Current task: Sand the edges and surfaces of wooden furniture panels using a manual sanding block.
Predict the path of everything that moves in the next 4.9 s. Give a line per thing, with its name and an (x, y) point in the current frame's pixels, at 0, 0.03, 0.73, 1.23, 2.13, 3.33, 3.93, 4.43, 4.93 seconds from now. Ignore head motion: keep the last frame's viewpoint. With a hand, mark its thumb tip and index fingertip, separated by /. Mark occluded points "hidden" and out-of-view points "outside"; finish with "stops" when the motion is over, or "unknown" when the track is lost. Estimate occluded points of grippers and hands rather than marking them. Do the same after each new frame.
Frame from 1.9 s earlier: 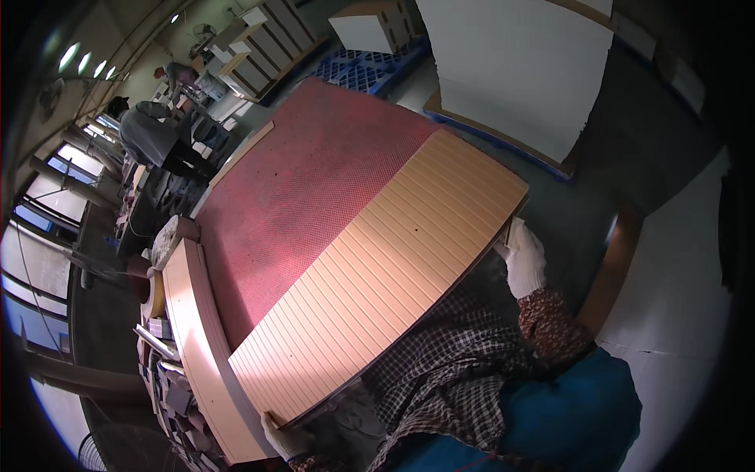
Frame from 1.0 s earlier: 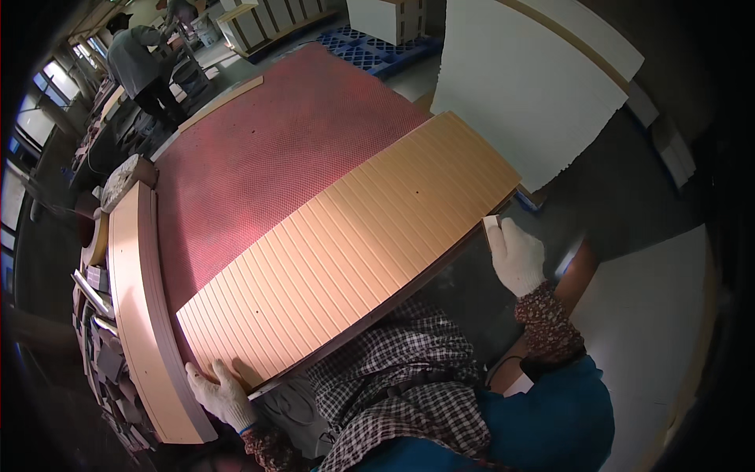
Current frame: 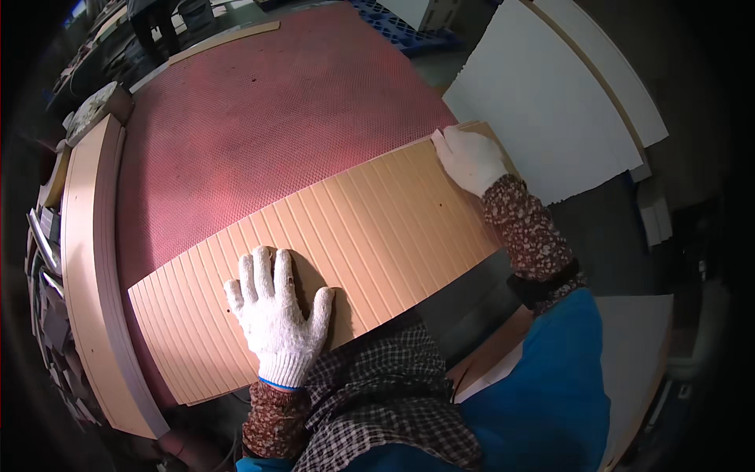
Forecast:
small sanding block: (438, 136) (432, 130) (497, 276) (490, 252) (486, 242) (409, 123) (486, 273) (454, 216) (412, 139)
right hand: (442, 141)/(453, 153) (435, 130)/(447, 143) (497, 275)/(507, 284) (487, 253)/(499, 262) (484, 245)/(497, 251) (412, 122)/(423, 132) (481, 279)/(493, 287) (452, 217)/(468, 226) (413, 141)/(427, 151)

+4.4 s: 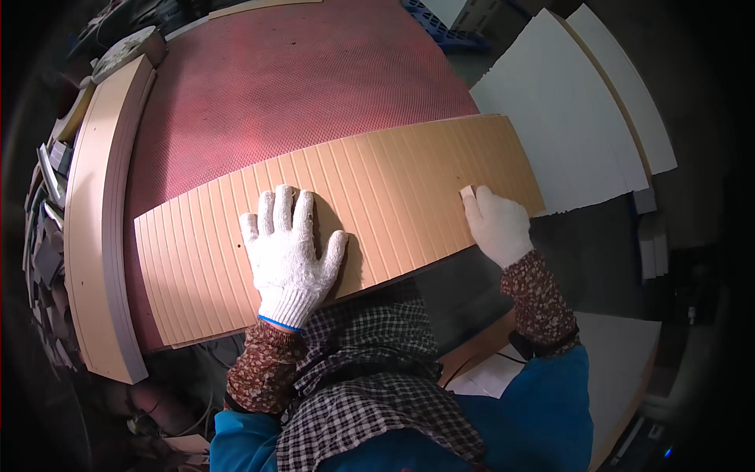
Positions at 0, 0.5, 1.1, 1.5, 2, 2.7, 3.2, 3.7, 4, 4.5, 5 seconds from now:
small sanding block: (467, 195) (437, 119) (482, 250) (466, 215) (424, 109) (470, 252) (442, 177) (429, 141) (467, 261) (460, 255) (414, 129)
right hand: (465, 195)/(479, 207) (438, 120)/(449, 133) (479, 255)/(490, 268) (464, 216)/(477, 229) (425, 108)/(435, 122) (469, 259)/(481, 270) (441, 176)/(457, 190) (430, 142)/(442, 157) (460, 267)/(476, 276) (456, 259)/(469, 271) (413, 129)/(427, 141)

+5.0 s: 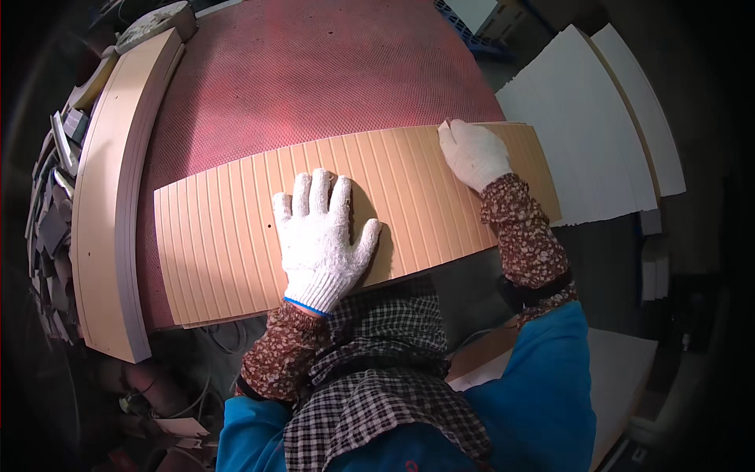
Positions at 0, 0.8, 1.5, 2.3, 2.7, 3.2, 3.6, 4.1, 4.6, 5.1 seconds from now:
grooved tan wooden panel: (363, 209) (363, 209) (363, 209) (363, 209) (363, 209) (363, 209) (376, 200) (412, 184) (415, 187) (404, 192)
small sanding block: (445, 129) (487, 296) (609, 447) (609, 434) (604, 355) (452, 278) (448, 276) (510, 238) (497, 236) (462, 115)
left hand: (369, 221)/(338, 179) (367, 218)/(338, 177) (363, 218)/(334, 176) (363, 218)/(335, 178) (361, 219)/(336, 178) (176, 260)/(150, 253) (185, 257)/(157, 256) (228, 233)/(197, 224) (239, 222)/(204, 205) (244, 226)/(209, 206)
right hand: (445, 129)/(455, 142) (498, 288)/(492, 302) (601, 468)/outside (606, 454)/(602, 471) (590, 324)/(573, 339) (456, 274)/(464, 277) (455, 272)/(461, 273) (512, 241)/(512, 251) (497, 233)/(505, 248) (464, 112)/(473, 127)

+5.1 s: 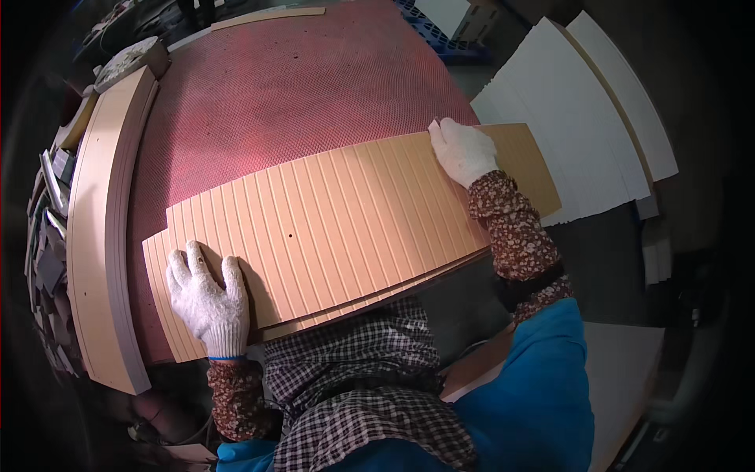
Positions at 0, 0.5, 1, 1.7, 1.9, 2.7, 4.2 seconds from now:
small sanding block: (434, 127) (471, 213) (477, 255) (429, 129) (417, 112) (466, 258) (470, 276)
right hand: (435, 125)/(446, 139) (470, 213)/(482, 228) (476, 258)/(485, 271) (428, 125)/(439, 138) (419, 110)/(428, 122) (465, 263)/(477, 273) (464, 281)/(477, 292)

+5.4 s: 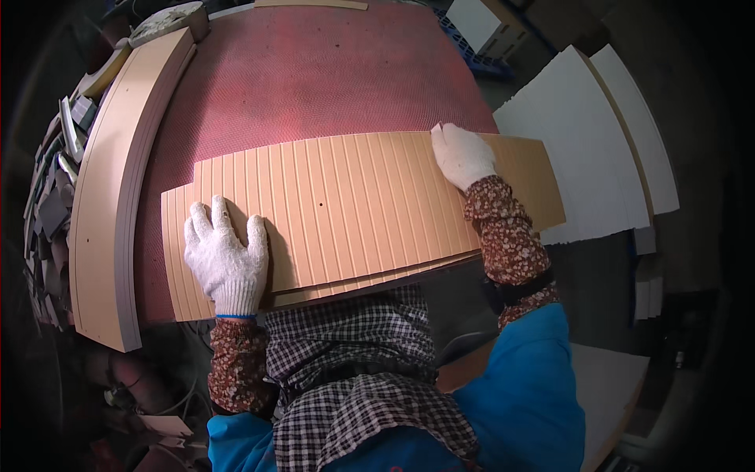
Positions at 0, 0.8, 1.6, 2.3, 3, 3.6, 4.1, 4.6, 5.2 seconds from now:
small sanding block: (438, 130) (460, 254) (423, 111) (463, 277) (432, 167) (434, 169) (452, 265) (438, 222) (412, 119)
right hand: (439, 130)/(446, 142) (458, 257)/(468, 273) (425, 111)/(433, 122) (459, 277)/(469, 291) (431, 168)/(445, 177) (432, 171)/(446, 185) (447, 270)/(458, 286) (433, 223)/(448, 237) (410, 119)/(424, 133)

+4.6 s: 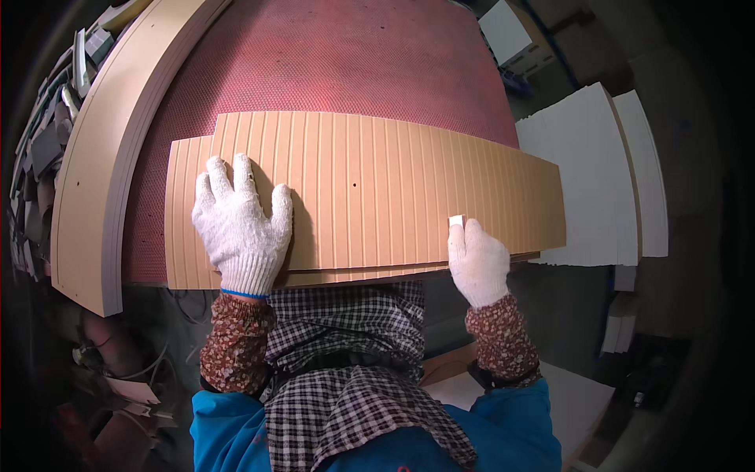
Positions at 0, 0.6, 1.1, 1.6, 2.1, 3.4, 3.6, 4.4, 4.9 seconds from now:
small sanding block: (457, 223) (446, 118) (444, 284) (450, 255) (435, 106) (437, 185) (429, 109) (437, 271) (427, 185)
right hand: (452, 224)/(463, 239) (446, 118)/(453, 135) (444, 280)/(455, 295) (445, 252)/(456, 270) (437, 105)/(442, 117) (434, 191)/(443, 194) (428, 109)/(436, 122) (430, 272)/(439, 293) (423, 190)/(434, 193)

